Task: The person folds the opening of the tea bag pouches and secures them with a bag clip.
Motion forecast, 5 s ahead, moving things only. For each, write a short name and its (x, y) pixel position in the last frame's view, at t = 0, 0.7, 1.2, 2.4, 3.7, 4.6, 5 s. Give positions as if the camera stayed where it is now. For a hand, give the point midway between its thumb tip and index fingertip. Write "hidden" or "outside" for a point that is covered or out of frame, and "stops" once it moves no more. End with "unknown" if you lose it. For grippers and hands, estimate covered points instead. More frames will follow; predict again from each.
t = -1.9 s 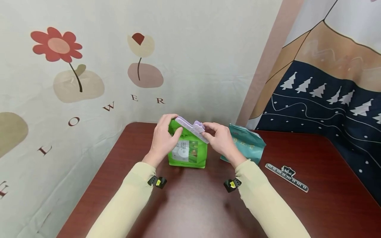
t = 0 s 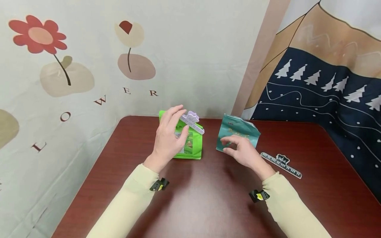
left hand: (181, 118) (195, 122) (204, 125) (221, 130) (232, 124) stops
right hand: (217, 145) (229, 146) (238, 144) (256, 136) (249, 132) stops

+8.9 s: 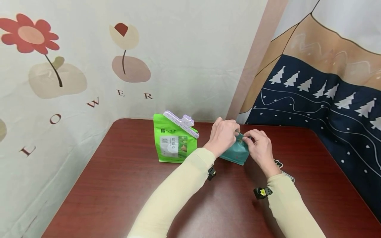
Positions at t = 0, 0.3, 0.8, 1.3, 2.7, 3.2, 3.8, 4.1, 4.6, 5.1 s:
right hand: (239, 137) (239, 135) (238, 133) (240, 135) (244, 137) (245, 137) (252, 141) (256, 143) (262, 147) (265, 151)

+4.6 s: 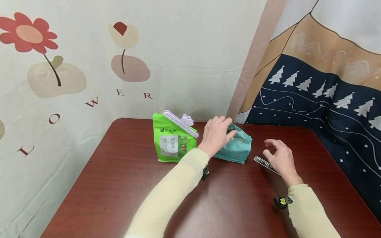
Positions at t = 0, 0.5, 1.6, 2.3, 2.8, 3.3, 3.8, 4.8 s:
black piano-key bag clip: (267, 165) (267, 165) (271, 166) (271, 166) (271, 165) (271, 164) (271, 162) (269, 154)
right hand: (261, 146) (265, 151) (269, 160) (271, 164) (271, 164) (270, 164) (270, 161) (270, 152)

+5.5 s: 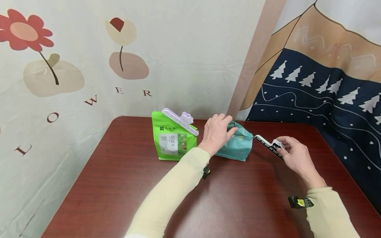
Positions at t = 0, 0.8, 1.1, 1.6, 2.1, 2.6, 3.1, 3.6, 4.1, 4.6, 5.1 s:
black piano-key bag clip: (272, 147) (271, 143) (270, 143) (270, 144) (268, 145) (266, 143) (264, 142) (263, 140) stops
right hand: (273, 145) (273, 141) (272, 141) (272, 141) (270, 140) (267, 140) (266, 138) (264, 137) stops

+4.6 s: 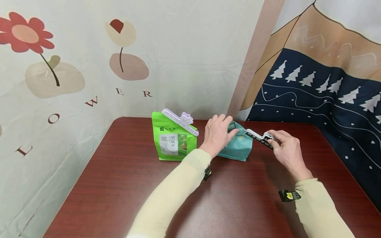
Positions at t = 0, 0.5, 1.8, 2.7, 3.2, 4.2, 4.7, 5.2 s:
black piano-key bag clip: (262, 139) (261, 139) (258, 137) (255, 136) (255, 136) (253, 134) stops
right hand: (264, 136) (263, 135) (259, 133) (257, 132) (257, 132) (256, 130) stops

